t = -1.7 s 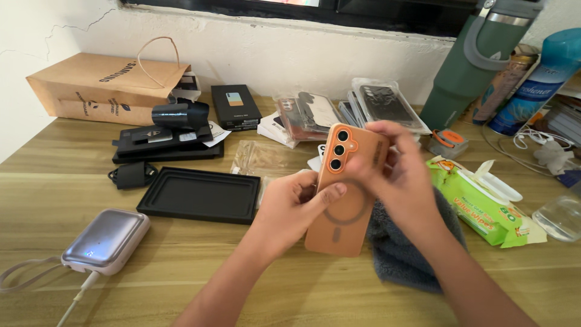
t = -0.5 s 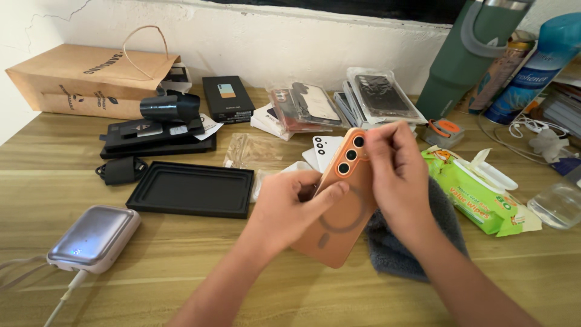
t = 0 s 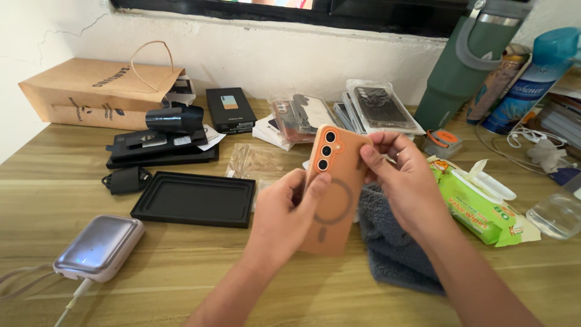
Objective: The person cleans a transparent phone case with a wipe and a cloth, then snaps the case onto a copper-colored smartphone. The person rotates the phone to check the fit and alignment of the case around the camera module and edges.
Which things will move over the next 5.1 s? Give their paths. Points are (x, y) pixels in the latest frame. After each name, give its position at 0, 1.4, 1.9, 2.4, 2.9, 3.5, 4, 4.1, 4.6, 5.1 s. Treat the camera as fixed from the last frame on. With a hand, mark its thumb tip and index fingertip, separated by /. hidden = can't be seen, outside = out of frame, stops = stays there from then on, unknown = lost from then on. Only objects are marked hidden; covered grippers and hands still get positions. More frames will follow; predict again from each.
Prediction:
left hand: (325, 180)/(313, 199) (332, 189)/(317, 155) (332, 187)/(313, 154) (325, 189)/(309, 160) (328, 193)/(314, 161) (330, 200)/(315, 163) (332, 199)/(315, 160) (332, 198)/(316, 159) stops
right hand: (371, 146)/(368, 141) (355, 163)/(367, 153) (351, 164)/(366, 154) (346, 164)/(360, 151) (342, 173)/(355, 156) (343, 179)/(356, 159) (342, 176)/(359, 159) stops

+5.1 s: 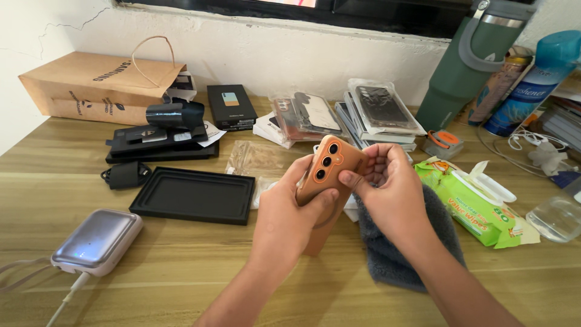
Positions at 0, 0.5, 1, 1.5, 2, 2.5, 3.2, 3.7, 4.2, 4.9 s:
left hand: (336, 193)/(320, 155) (335, 197)/(320, 158) (331, 193)/(315, 157) (334, 195)/(318, 159) (335, 199)/(320, 159) (333, 199)/(320, 161) (334, 204)/(323, 165) stops
right hand: (342, 175)/(363, 157) (343, 175)/(366, 157) (339, 174)/(360, 156) (345, 165)/(358, 155) (348, 164)/(365, 161) (347, 165)/(365, 163) (349, 166)/(362, 157) (347, 169)/(360, 160) stops

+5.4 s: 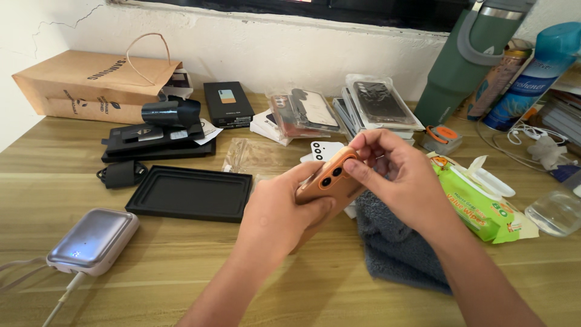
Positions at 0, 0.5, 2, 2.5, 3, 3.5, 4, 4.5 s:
translucent orange phone case: (329, 193) (330, 194) (327, 194) (315, 183) (309, 175) (313, 173) (314, 166) (300, 175)
smartphone with three camera lenses: (329, 193) (330, 192) (325, 193) (314, 181) (307, 176) (309, 173) (303, 165) (273, 175)
left hand: (332, 204)/(326, 166) (333, 208)/(327, 172) (330, 206)/(323, 167) (321, 191)/(308, 157) (305, 161)/(296, 145) (284, 155)/(295, 141) (284, 143)/(289, 131) (251, 131)/(268, 106)
right hand: (349, 166)/(352, 152) (348, 168)/(355, 158) (348, 168)/(354, 151) (346, 160)/(368, 129) (286, 223)/(327, 146) (285, 224)/(334, 147) (294, 212)/(327, 145) (286, 225)/(313, 153)

